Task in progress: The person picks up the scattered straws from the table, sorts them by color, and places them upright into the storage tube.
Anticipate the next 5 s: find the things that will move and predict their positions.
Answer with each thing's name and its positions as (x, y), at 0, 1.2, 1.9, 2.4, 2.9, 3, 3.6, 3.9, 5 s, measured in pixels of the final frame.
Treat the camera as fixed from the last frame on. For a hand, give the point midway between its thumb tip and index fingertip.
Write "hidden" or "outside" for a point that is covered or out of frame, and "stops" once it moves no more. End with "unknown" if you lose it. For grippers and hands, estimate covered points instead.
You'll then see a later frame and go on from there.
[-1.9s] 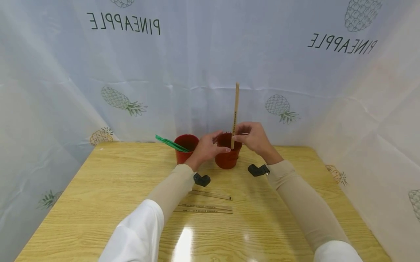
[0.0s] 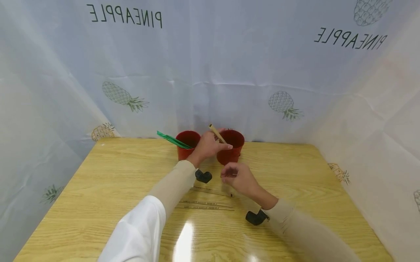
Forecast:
brown paper-wrapped straw: (207, 191) (208, 192) (225, 186) (240, 147) (237, 127) (236, 125) (235, 120) (230, 115) (221, 135)
right hand: (221, 178) (220, 196) (247, 192) (245, 167) (239, 151) (238, 149) (235, 140) (232, 135) (231, 143)

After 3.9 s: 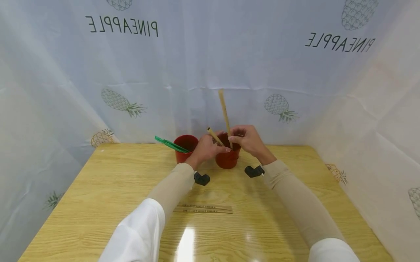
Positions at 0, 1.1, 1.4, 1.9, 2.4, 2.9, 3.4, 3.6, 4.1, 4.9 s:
brown paper-wrapped straw: (226, 119) (218, 138) stops
brown paper-wrapped straw: (203, 207) (203, 207) (203, 207) (203, 207) (201, 209) (212, 204) (235, 157) (237, 147) (236, 134) (233, 119)
right hand: (228, 138) (228, 146) (230, 165) (209, 206) (213, 209) (234, 207) (240, 179) (239, 167) (237, 154) (232, 138)

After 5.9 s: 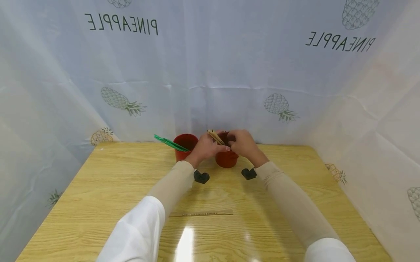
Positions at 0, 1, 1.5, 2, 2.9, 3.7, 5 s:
brown paper-wrapped straw: (201, 213) (201, 213) (201, 213) (203, 214) (230, 171) (230, 152) (234, 119)
right hand: (228, 140) (215, 200) (209, 213) (216, 217) (235, 191) (232, 171) (232, 136)

